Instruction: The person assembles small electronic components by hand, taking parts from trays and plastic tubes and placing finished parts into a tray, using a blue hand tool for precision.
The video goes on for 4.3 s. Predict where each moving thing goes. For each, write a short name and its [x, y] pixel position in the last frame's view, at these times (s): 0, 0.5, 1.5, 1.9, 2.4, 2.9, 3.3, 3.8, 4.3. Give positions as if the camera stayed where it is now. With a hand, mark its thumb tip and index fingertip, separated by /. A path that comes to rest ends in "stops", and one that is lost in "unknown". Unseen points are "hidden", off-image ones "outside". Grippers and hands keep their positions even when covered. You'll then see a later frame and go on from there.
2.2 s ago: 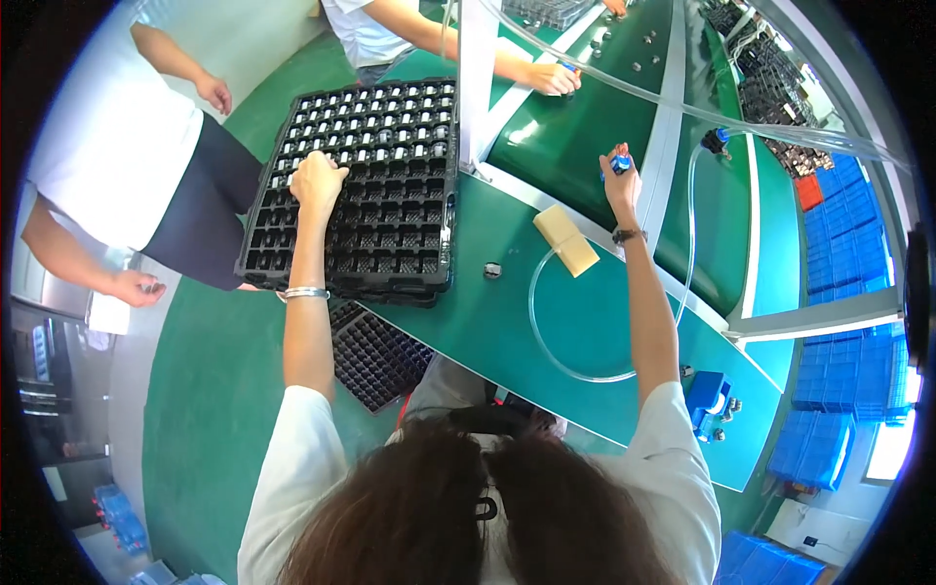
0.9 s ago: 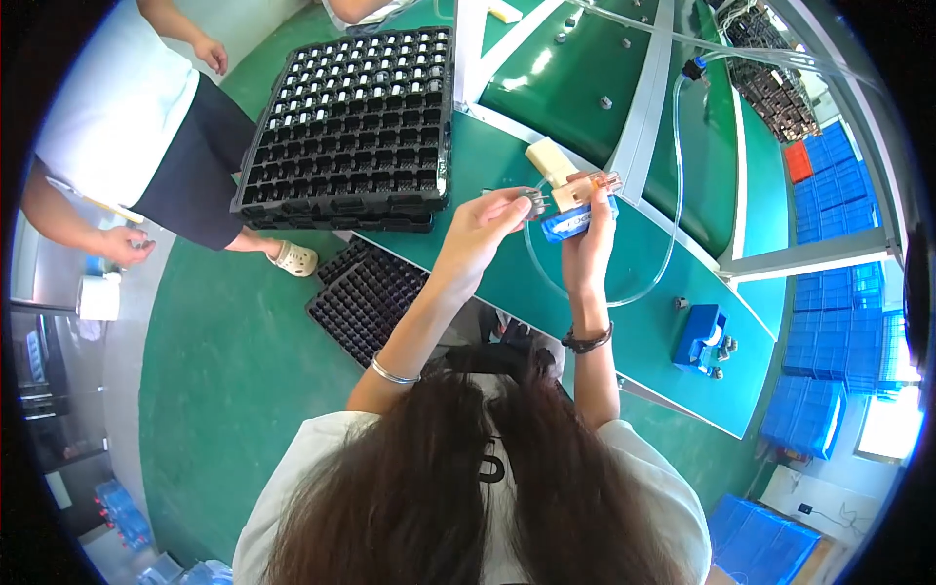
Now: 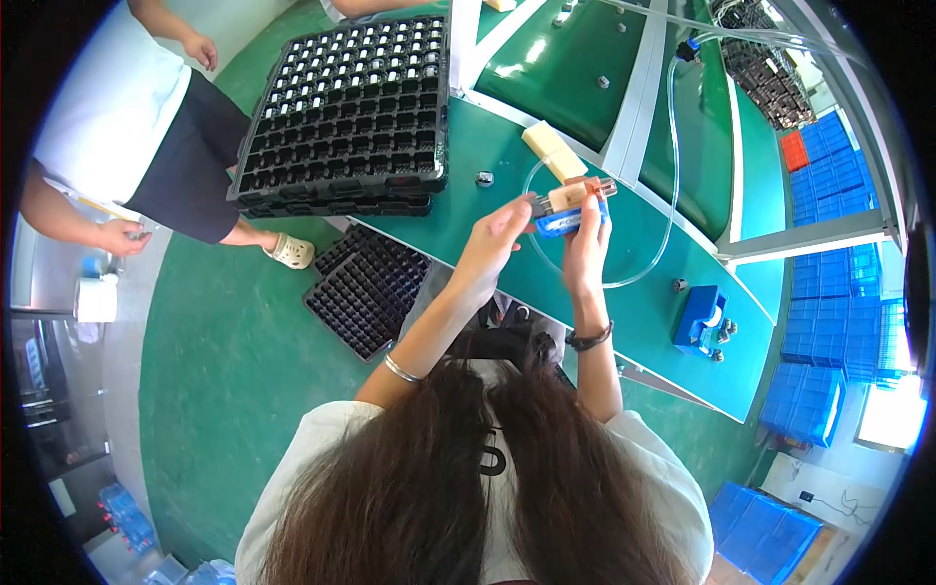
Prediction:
blue and tan hand tool: [570, 208] [575, 145] [572, 142] [568, 128] [603, 91] [611, 92] [602, 144] [574, 208] [572, 224]
small metal component: [538, 208] hidden hidden hidden hidden hidden [606, 64] stops
small metal component: hidden hidden hidden hidden hidden [330, 91] [485, 160] [544, 203] [550, 222]
left hand: [525, 206]/[530, 202] [480, 218]/[506, 216] [440, 242]/[467, 239] [416, 192]/[438, 194] [321, 103]/[303, 105] [332, 84]/[319, 88] [470, 138]/[498, 161] [538, 200]/[546, 199] [545, 221]/[549, 219]
right hand: [588, 194]/[573, 180] [560, 138]/[577, 131] [553, 142]/[577, 148] [548, 132]/[565, 127] [584, 84]/[599, 85] [595, 84]/[613, 85] [634, 127]/[611, 123] [602, 193]/[577, 180] [608, 203]/[575, 197]

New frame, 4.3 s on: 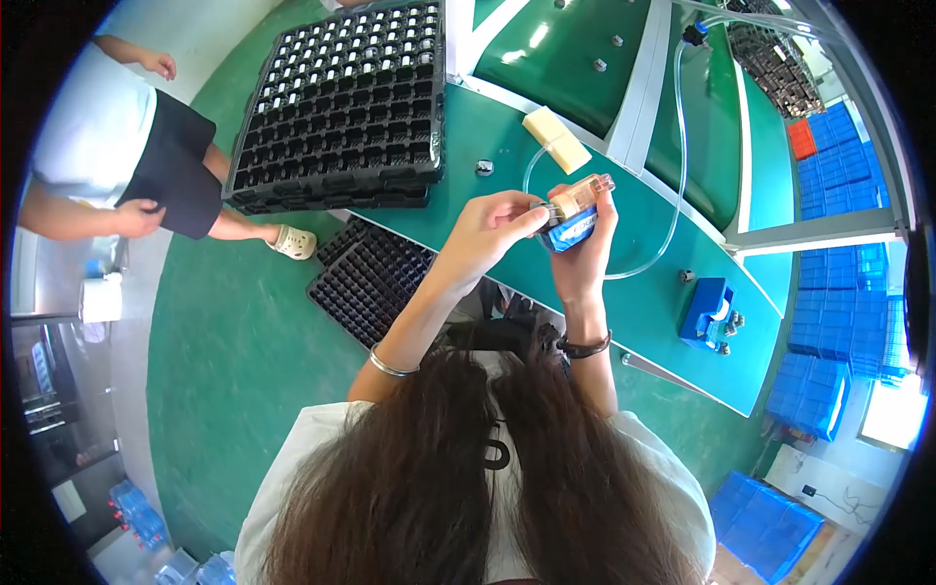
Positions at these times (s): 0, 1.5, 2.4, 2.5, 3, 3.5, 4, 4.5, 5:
blue and tan hand tool: [573, 215] [580, 223] [589, 134] [583, 132] [570, 130] [583, 132] [579, 127] [608, 59] [632, 61]
small metal component: [550, 214] [546, 219] [565, 139] hidden hidden hidden hidden hidden [606, 65]
left hand: [544, 213]/[549, 211] [547, 224]/[548, 215] [493, 171]/[505, 164] [497, 191]/[513, 187] [496, 448]/outside [463, 403]/[473, 445] [304, 117]/[298, 105] [299, 103]/[282, 108] [324, 73]/[327, 73]
right hand: [611, 193]/[576, 186] [616, 208]/[587, 192] [583, 124]/[581, 129] [573, 124]/[583, 129] [551, 154]/[592, 132] [558, 133]/[585, 123] [558, 125]/[571, 115] [591, 58]/[607, 55] [614, 49]/[628, 52]

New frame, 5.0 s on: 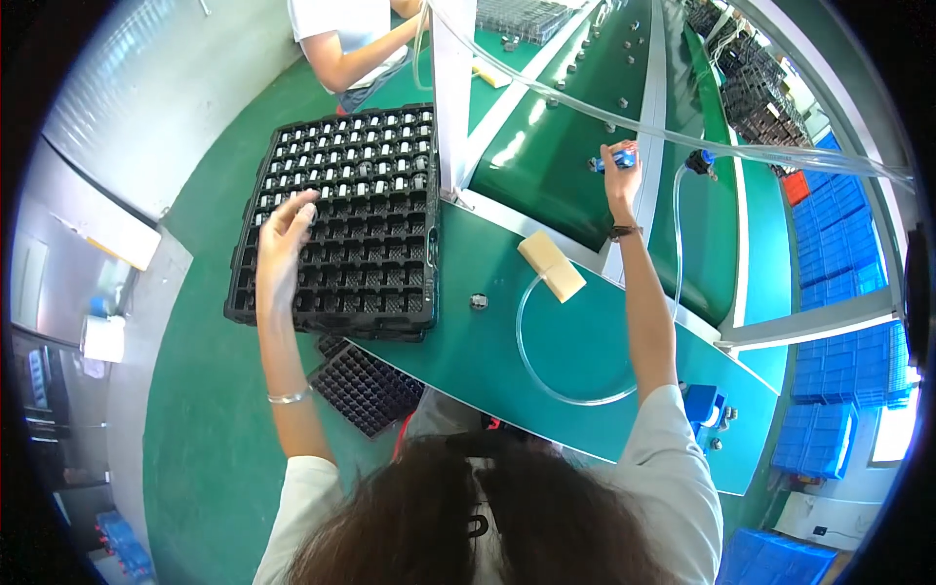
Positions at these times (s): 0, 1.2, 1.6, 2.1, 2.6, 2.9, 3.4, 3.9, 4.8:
blue and tan hand tool: [622, 158] [589, 365] [580, 353] [571, 255] [558, 250] [559, 249] [581, 204] [598, 158] [591, 237]
small metal component: hidden [549, 363] [545, 350] hidden hidden hidden [561, 222] [570, 205] [591, 163]
left hand: [310, 209]/[313, 203] [547, 372]/[549, 357] [542, 361]/[547, 340] [468, 339]/[491, 331] [424, 354]/[447, 345] [389, 348]/[412, 337] [279, 225]/[261, 218] [273, 217]/[259, 221] [448, 302]/[483, 308]
right hand: [604, 147]/[618, 147] [612, 353]/[597, 327] [598, 344]/[584, 318] [558, 251]/[572, 246] [538, 282]/[581, 249] [537, 260]/[572, 236] [557, 200]/[564, 199] [582, 154]/[594, 156] [618, 213]/[598, 210]

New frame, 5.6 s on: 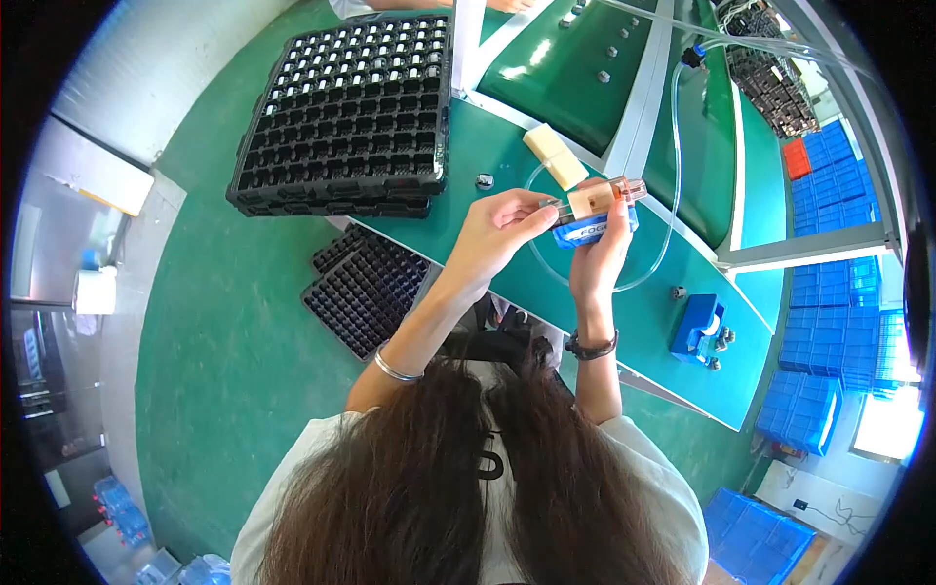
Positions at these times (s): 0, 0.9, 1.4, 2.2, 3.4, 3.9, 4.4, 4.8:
blue and tan hand tool: [592, 215] [579, 147] [572, 145] [579, 147] [623, 81] [580, 201] [582, 229] [572, 226]
small metal component: [557, 212] hidden hidden hidden [593, 77] stops
small metal component: hidden hidden hidden [264, 109] hidden [533, 198] [544, 220] [537, 222]
left hand: [549, 211]/[556, 205] [455, 193]/[473, 186] [318, 160]/[319, 149] [271, 109]/[268, 108] [413, 141]/[425, 133] [529, 191]/[546, 187] [540, 225]/[555, 207] [538, 228]/[549, 209]
right hand: [621, 201]/[594, 183] [564, 150]/[580, 145] [551, 172]/[589, 144] [558, 145]/[576, 143] [607, 74]/[613, 79] [614, 185]/[582, 168] [611, 216]/[588, 191] [597, 210]/[574, 195]

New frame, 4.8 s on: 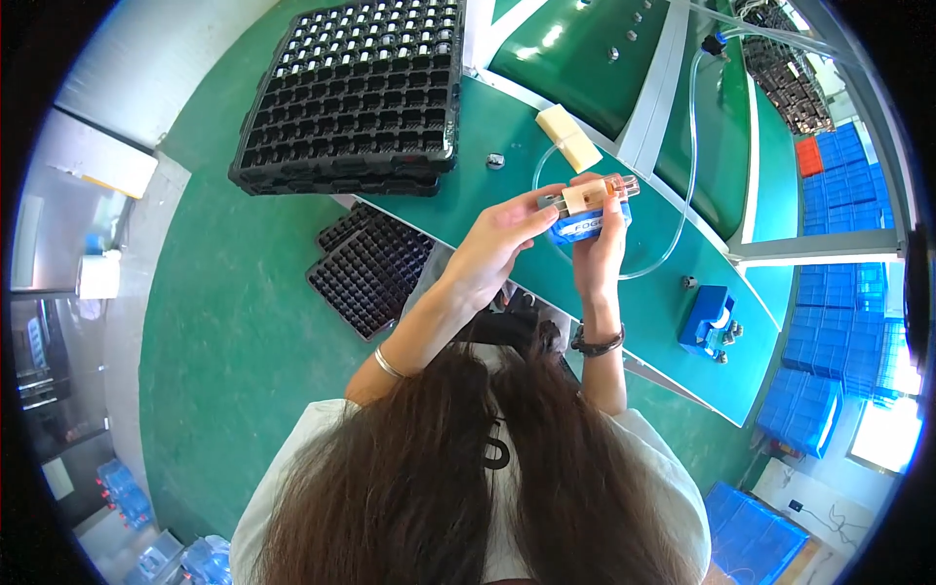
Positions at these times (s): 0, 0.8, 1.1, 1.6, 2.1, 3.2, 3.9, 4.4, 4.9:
blue and tan hand tool: [588, 211] [597, 128] [592, 128] [593, 129] [592, 130] [627, 64] [617, 143] [591, 201] [596, 214]
small metal component: [551, 205] hidden hidden hidden hidden hidden [622, 42] stops
small metal component: hidden hidden hidden hidden hidden hidden [505, 124] [558, 192] [565, 204]
left hand: [554, 211]/[564, 192] [493, 510]/[516, 576] [505, 513]/outside [461, 429]/[459, 452] [279, 103]/[276, 90] [446, 56]/[434, 43] [513, 110]/[530, 115] [549, 179]/[559, 196] [554, 196]/[552, 215]
right hand: [615, 196]/[591, 178] [577, 127]/[602, 118] [589, 145]/[614, 125] [572, 144]/[604, 120] [567, 128]/[581, 119] [613, 56]/[625, 62] [654, 126]/[630, 120] [616, 188]/[590, 169] [618, 200]/[592, 180]

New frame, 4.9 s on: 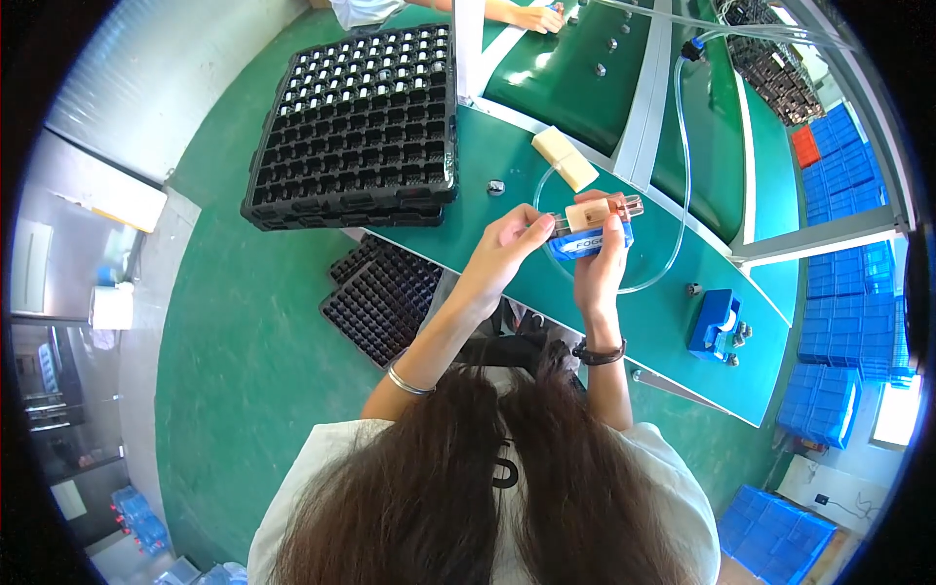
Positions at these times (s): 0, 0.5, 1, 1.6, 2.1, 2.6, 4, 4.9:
blue and tan hand tool: [589, 230] [597, 196] [582, 147] [578, 147] [586, 148] [602, 96] [608, 187] [593, 219]
small metal component: [559, 224] [568, 190] hidden hidden hidden [586, 110] [599, 72] [599, 72]
small metal component: hidden hidden hidden hidden hidden hidden [552, 185] [560, 213]
left hand: [547, 216]/[548, 235] [524, 210]/[543, 214] [502, 238]/[530, 248] [467, 244]/[494, 252] [410, 162]/[431, 169] [425, 88]/[402, 88] [542, 179]/[553, 168] [555, 216]/[559, 195]
right hand: [609, 215]/[583, 198] [610, 181]/[593, 177] [564, 143]/[582, 139] [569, 180]/[596, 143] [565, 147]/[579, 142] [581, 94]/[592, 94] [648, 171]/[617, 157] [615, 203]/[593, 186]

